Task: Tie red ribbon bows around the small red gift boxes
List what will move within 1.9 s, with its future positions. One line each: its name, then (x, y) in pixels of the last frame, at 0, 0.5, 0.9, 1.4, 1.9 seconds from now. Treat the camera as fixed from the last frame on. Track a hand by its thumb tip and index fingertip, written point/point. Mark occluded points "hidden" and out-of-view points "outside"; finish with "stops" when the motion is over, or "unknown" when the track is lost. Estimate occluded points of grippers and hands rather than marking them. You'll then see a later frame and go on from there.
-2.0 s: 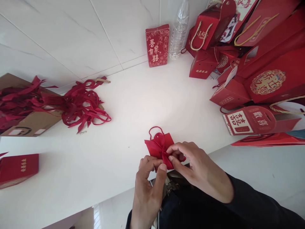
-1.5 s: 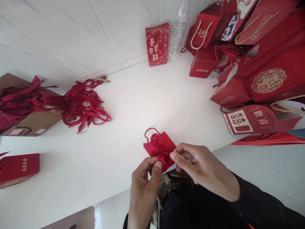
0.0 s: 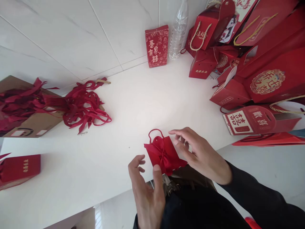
left hand: (155, 163)/(145, 156) (163, 164)/(147, 149) (163, 163)/(148, 147) (162, 163)/(148, 149) (168, 172)/(145, 155)
right hand: (174, 141)/(168, 135) (164, 143)/(163, 139) (162, 141)/(166, 144) (164, 136)/(166, 136) (172, 135)/(170, 134)

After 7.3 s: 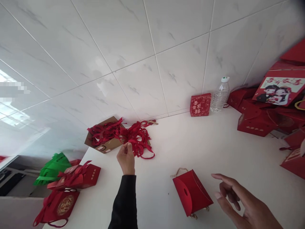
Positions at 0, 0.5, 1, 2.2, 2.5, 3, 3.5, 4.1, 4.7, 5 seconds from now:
small red gift box with gold handle: (192, 192) (192, 192) (199, 192) (204, 200) (205, 200) (205, 200) (199, 199) (197, 200) (199, 201) (199, 202)
red satin ribbon: (133, 144) (231, 180) (242, 155) (243, 198) (241, 197) (248, 183) (248, 185) (247, 189) stops
left hand: (129, 141)/(131, 143) (205, 194)/(210, 186) (193, 195)/(185, 177) (204, 204)/(205, 191) (204, 203)/(205, 191) (201, 198)/(203, 197) (193, 204)/(182, 189) (190, 204)/(184, 192) (197, 209)/(190, 198) (192, 207)/(183, 191)
right hand: (216, 191)/(213, 180) (241, 151)/(225, 167) (226, 164)/(218, 167) (221, 192)/(226, 202) (216, 189)/(222, 200) (211, 195)/(199, 181) (203, 195)/(204, 201) (194, 198)/(199, 209) (196, 197)/(202, 210) (198, 198)/(204, 208)

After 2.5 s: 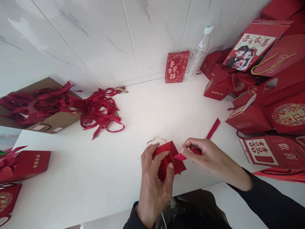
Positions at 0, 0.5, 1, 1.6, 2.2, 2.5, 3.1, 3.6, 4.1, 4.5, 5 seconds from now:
small red gift box with gold handle: (169, 160) (169, 161) (164, 161) (162, 163) (164, 163) (164, 163) (165, 163) (171, 161) (173, 160) stops
red satin ribbon: (198, 151) (207, 140) (206, 141) (205, 145) (206, 143) (205, 143) (205, 144) (152, 166) (164, 165) (173, 160) (174, 160)
left hand: (168, 163)/(170, 154) (166, 160)/(168, 159) (158, 167)/(149, 157) (155, 170)/(150, 160) (161, 171)/(156, 163) (157, 170)/(150, 159) (156, 166)/(158, 169) (109, 164)/(110, 169) (143, 174)/(152, 179) (158, 165)/(157, 157) (162, 161)/(160, 167)
right hand: (180, 150)/(183, 158) (175, 157)/(165, 147) (168, 159)/(168, 163) (160, 163)/(163, 171) (162, 161)/(166, 170) (163, 161)/(168, 168) (159, 161)/(162, 167) (178, 161)/(167, 144) (193, 153)/(195, 168) (192, 147)/(186, 150) (191, 149)/(188, 149)

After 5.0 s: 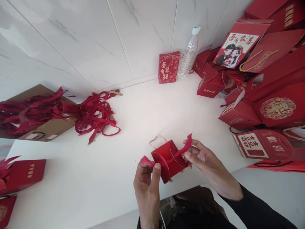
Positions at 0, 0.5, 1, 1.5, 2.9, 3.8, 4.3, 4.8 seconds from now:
red satin ribbon: (169, 160) (168, 160) (169, 157) (170, 150) (166, 150) (167, 155) stops
left hand: (157, 162)/(156, 168) (154, 161)/(155, 164) (157, 156)/(158, 155) (168, 153)/(170, 159) (163, 150)/(168, 150) (164, 156)/(164, 155) (151, 166)/(150, 171) (131, 170)/(122, 155)
right hand: (184, 148)/(182, 149) (187, 146)/(185, 153) (186, 144)/(184, 148) (179, 145)/(176, 146) (176, 149)/(172, 152) (173, 148)/(175, 151) (185, 144)/(187, 149) (189, 142)/(188, 143)

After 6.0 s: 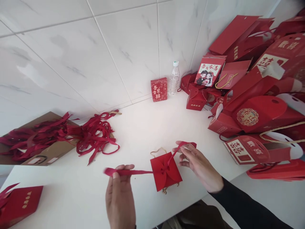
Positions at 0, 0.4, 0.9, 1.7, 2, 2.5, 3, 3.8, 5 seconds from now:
small red gift box with gold handle: (166, 171) (166, 171) (166, 171) (171, 177) (171, 177) (171, 177) (174, 178) (172, 180) (172, 177)
red satin ribbon: (165, 169) (164, 169) (165, 168) (168, 172) (168, 172) (169, 168) (169, 163) (164, 166) (168, 169)
left hand: (117, 172)/(123, 168) (122, 140)/(129, 142) (138, 158)/(148, 153) (159, 176)/(160, 182) (161, 174)/(162, 181) (165, 174)/(166, 176) (167, 172)/(167, 170) (166, 174)/(170, 172) (160, 175)/(160, 177)
right hand: (180, 145)/(175, 145) (170, 127)/(171, 135) (168, 141)/(168, 145) (171, 156)/(179, 162) (175, 159)/(176, 162) (171, 160)/(175, 166) (171, 161)/(173, 166) (172, 166)/(166, 167) (176, 165)/(171, 165)

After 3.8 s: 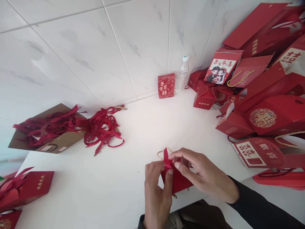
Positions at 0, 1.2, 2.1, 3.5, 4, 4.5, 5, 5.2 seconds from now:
small red gift box with gold handle: (176, 177) (176, 174) (177, 174) (178, 175) (180, 178) (183, 179) (183, 182) (184, 183)
red satin ribbon: (168, 162) (172, 166) (174, 161) (176, 165) (173, 164) (175, 164) (176, 164) (177, 166)
left hand: (170, 170)/(174, 168) (164, 170)/(164, 172) (172, 171)/(174, 173) (171, 169)/(174, 169) (176, 170)/(182, 168) (179, 169)/(180, 184) (177, 165)/(184, 165) (178, 165)/(185, 168)
right hand: (176, 162)/(171, 163) (180, 162)/(175, 162) (180, 162)/(174, 154) (187, 170)/(189, 174) (179, 171)/(177, 172) (183, 165)/(175, 165) (183, 173)/(179, 170) (185, 169)/(178, 168)

